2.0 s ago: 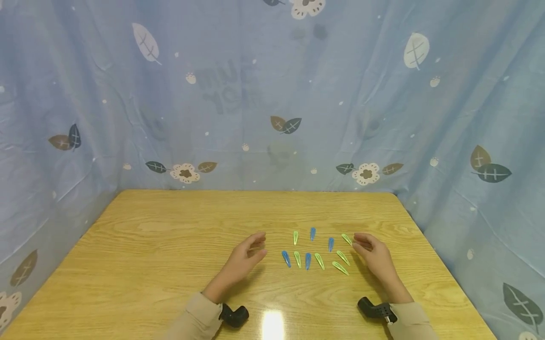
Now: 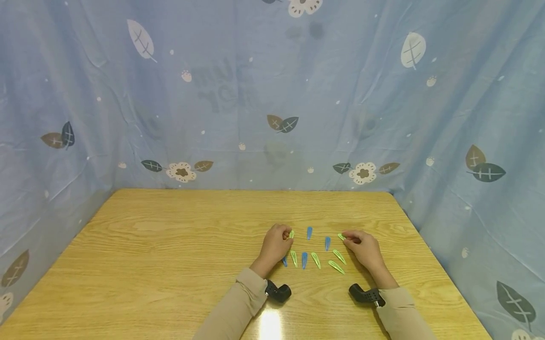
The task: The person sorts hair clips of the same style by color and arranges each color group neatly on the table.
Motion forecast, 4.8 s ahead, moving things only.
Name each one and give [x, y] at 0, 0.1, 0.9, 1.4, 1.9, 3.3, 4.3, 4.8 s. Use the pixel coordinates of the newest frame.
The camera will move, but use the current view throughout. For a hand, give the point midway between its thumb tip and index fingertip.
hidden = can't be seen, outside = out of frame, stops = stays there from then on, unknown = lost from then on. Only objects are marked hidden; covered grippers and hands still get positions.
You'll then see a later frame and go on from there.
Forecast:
light green hair clip: [292, 234] [292, 234] [290, 233] [286, 231] [263, 222] [243, 218] stops
left hand: [294, 237] [294, 237] [290, 236] [286, 231] [264, 222] [243, 219] stops

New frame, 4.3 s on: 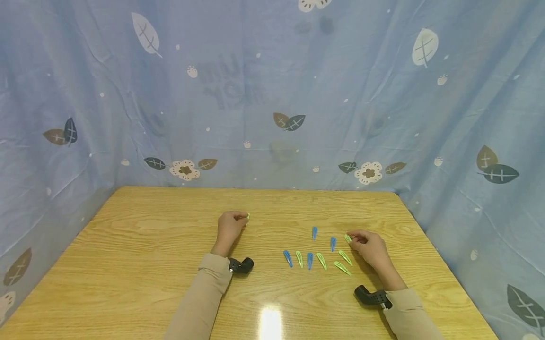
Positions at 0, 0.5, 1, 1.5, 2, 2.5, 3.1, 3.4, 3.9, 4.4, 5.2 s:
light green hair clip: [348, 239] [347, 237] [340, 235] [318, 231] [288, 227] [264, 222] [254, 219] stops
right hand: [352, 240] [352, 236] [343, 234] [321, 229] [290, 225] [266, 220] [256, 218] [255, 219] [257, 219] [256, 219] [264, 220]

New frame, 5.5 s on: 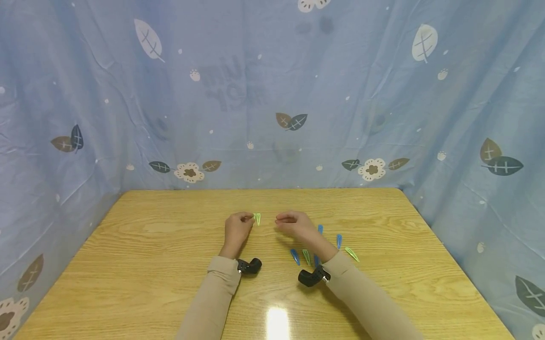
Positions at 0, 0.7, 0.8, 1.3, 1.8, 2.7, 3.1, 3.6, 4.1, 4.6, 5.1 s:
light green hair clip: [352, 254] [352, 254] [352, 254] [352, 254] [352, 254] [350, 248] [351, 248] [341, 247] [318, 241] [295, 236] [280, 228]
right hand: [278, 223] [325, 232] [333, 233] [351, 243] [351, 248] [353, 247] [353, 246] [343, 244] [320, 239] [297, 234] [281, 226]

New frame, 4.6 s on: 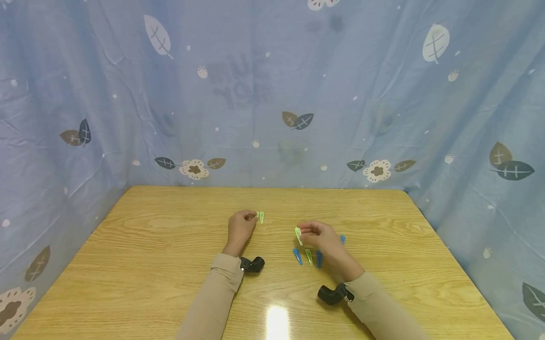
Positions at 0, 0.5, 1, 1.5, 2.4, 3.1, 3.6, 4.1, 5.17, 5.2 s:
light green hair clip: [299, 235] [284, 227] [273, 220] [268, 218] stops
right hand: [300, 233] [284, 225] [274, 217] [270, 216] [269, 216] [270, 216] [271, 218] [281, 223] [335, 245] [336, 246]

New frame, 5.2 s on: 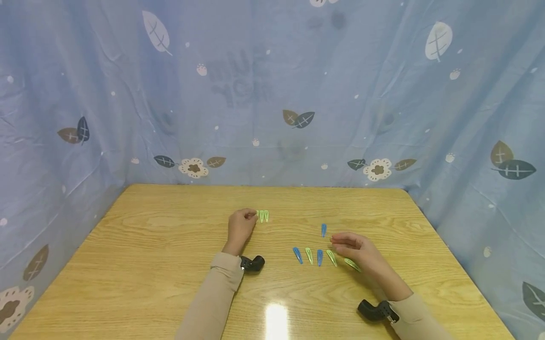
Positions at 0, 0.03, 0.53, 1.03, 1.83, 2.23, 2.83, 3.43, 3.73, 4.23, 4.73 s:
light green hair clip: [353, 264] [353, 264] [353, 264] [353, 264] [353, 265] [354, 264] [354, 263] [333, 253] [316, 240] [293, 227] [280, 220]
right hand: [335, 245] [337, 246] [351, 255] [349, 259] [352, 263] [353, 265] [353, 258] [335, 248] [317, 237] [295, 224] [282, 218]

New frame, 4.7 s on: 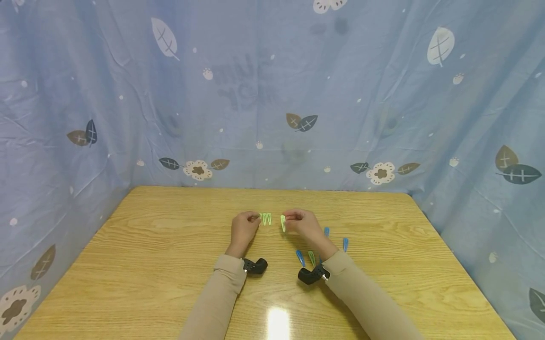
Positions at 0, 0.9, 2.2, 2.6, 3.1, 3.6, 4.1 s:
right hand: [285, 220] [276, 216] [278, 213] [283, 217] [303, 231] [322, 243] [338, 253]

